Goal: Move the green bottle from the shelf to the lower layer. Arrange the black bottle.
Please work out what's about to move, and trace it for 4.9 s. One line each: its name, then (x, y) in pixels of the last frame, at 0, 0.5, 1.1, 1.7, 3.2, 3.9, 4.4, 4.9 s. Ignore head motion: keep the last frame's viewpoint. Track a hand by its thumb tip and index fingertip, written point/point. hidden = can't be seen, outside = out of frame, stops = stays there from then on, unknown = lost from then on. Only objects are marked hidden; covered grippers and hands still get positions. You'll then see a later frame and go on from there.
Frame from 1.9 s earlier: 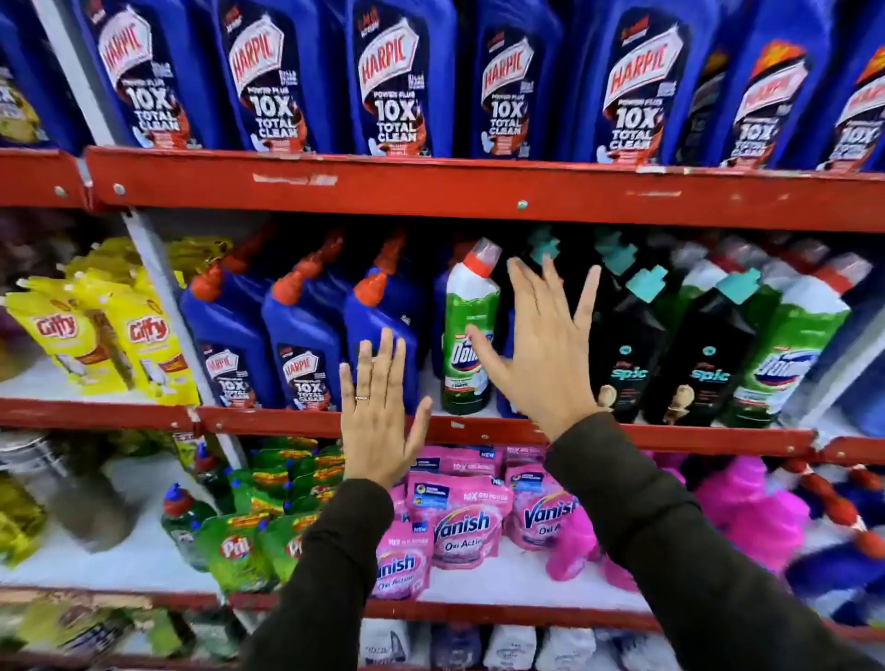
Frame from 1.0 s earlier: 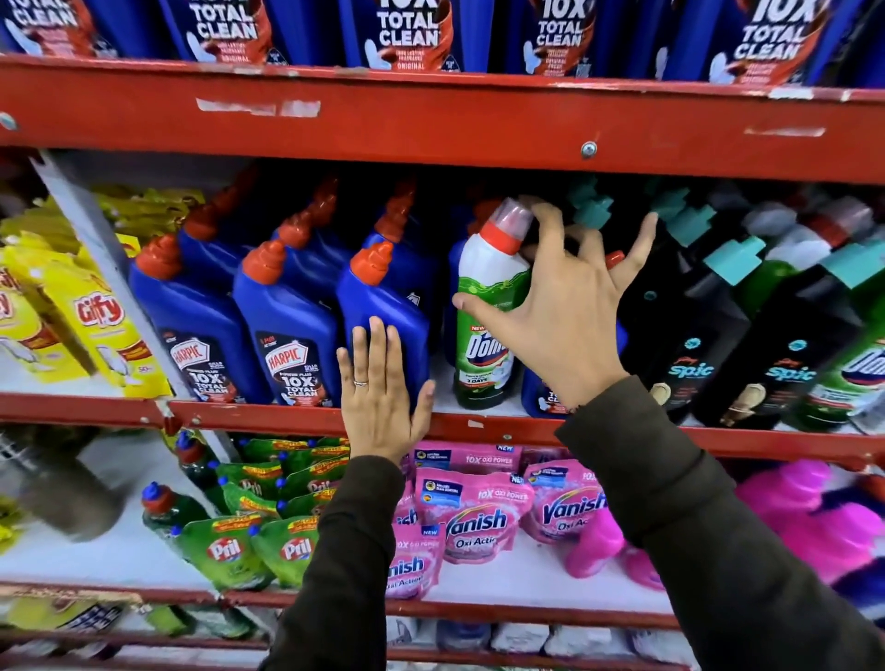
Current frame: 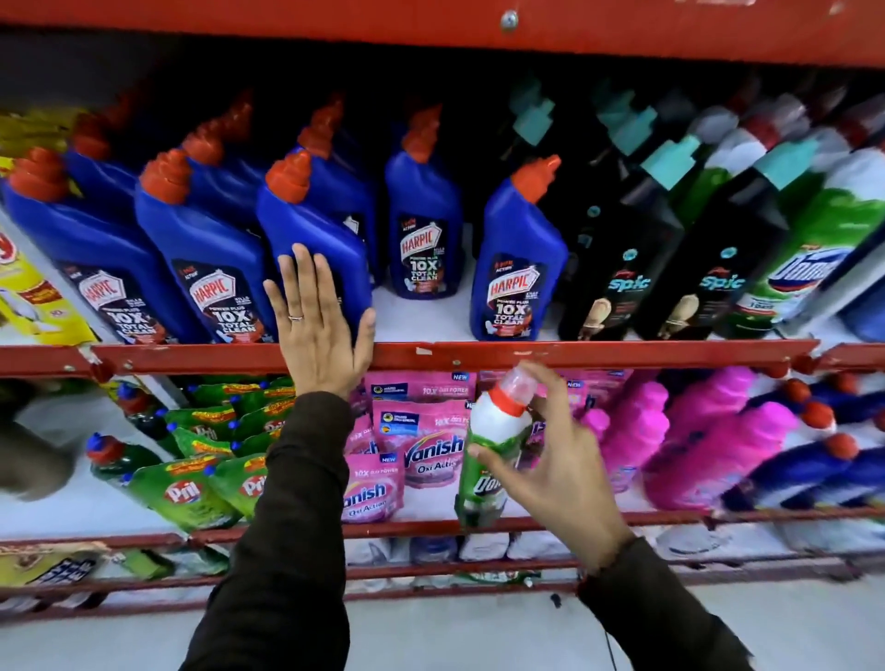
green Domex bottle with white top: (492, 450) (494, 454) (509, 471) stops
black Spic bottle with teal cap: (719, 256) (719, 256) (719, 256) (729, 247) (737, 247) (755, 256) stops
right hand: (469, 452)/(518, 370) (475, 457)/(523, 411) (527, 401)/(568, 370) (695, 258)/(763, 235) (701, 250)/(777, 221) (613, 243)/(682, 200) (475, 281)/(549, 214) (477, 299)/(545, 215)

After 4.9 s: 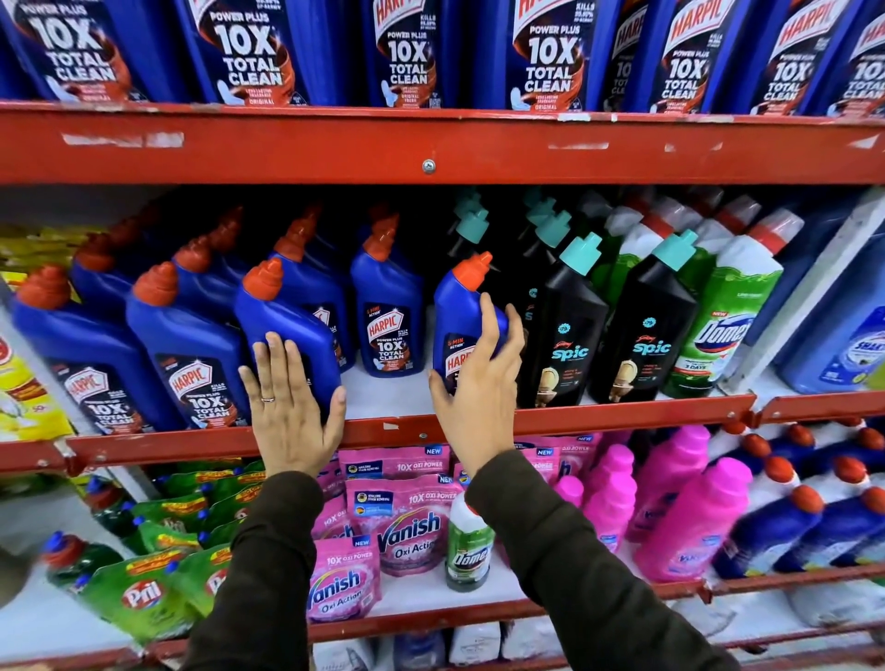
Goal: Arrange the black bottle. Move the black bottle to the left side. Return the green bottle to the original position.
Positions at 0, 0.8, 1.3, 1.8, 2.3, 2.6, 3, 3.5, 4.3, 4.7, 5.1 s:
green Domex bottle with white top: (469, 542) (469, 542) (469, 542) (469, 542) (469, 542) (469, 542) (469, 542) (469, 542) (469, 533) (484, 522) (649, 402)
black Spic bottle with teal cap: (649, 328) (649, 328) (644, 310) (686, 313) (571, 342) (498, 320) (474, 330) (474, 325) (485, 329) stops
small blue Harpic bottle: (460, 332) (403, 340) stops
right hand: (436, 374)/(487, 299) (376, 376)/(436, 301) (640, 292)/(707, 264) (642, 312)/(731, 276) (528, 347)/(602, 274) (460, 329)/(533, 260) (446, 339)/(503, 282) (461, 323)/(514, 266) (441, 542)/(496, 492) (460, 516)/(497, 489) (609, 380)/(664, 342)

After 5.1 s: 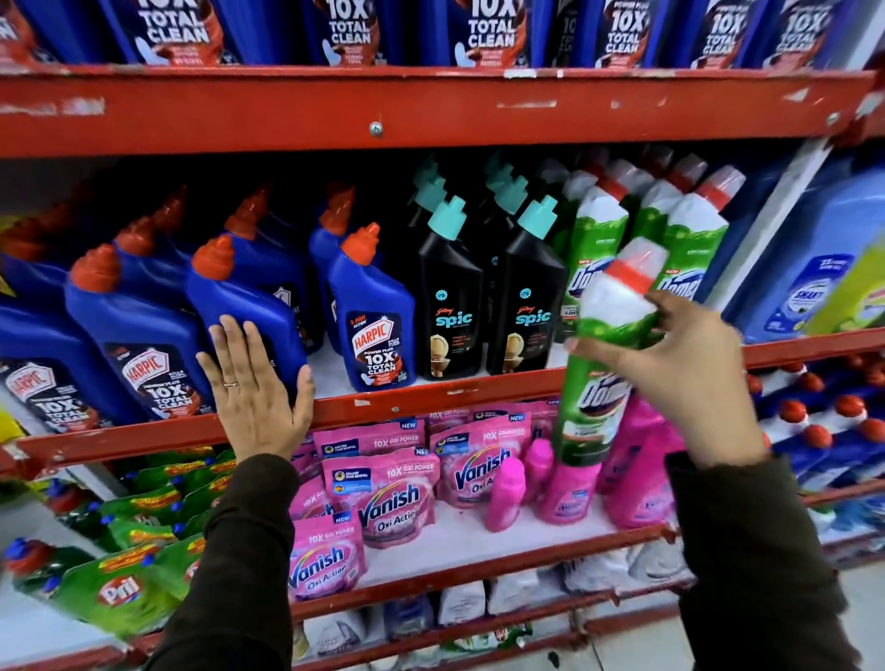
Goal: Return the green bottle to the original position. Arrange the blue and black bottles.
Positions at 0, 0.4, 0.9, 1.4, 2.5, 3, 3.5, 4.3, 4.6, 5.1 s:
green Domex bottle with white top: (606, 357) (645, 271) (604, 272) stops
right hand: (568, 339)/(619, 300) (610, 264)/(671, 243) (579, 249)/(649, 230) (601, 260)/(659, 238) (347, 367)/(414, 326) (341, 361)/(412, 321) (326, 359)/(404, 328) (414, 344)/(486, 308) (406, 350)/(487, 306) (410, 354)/(484, 307)

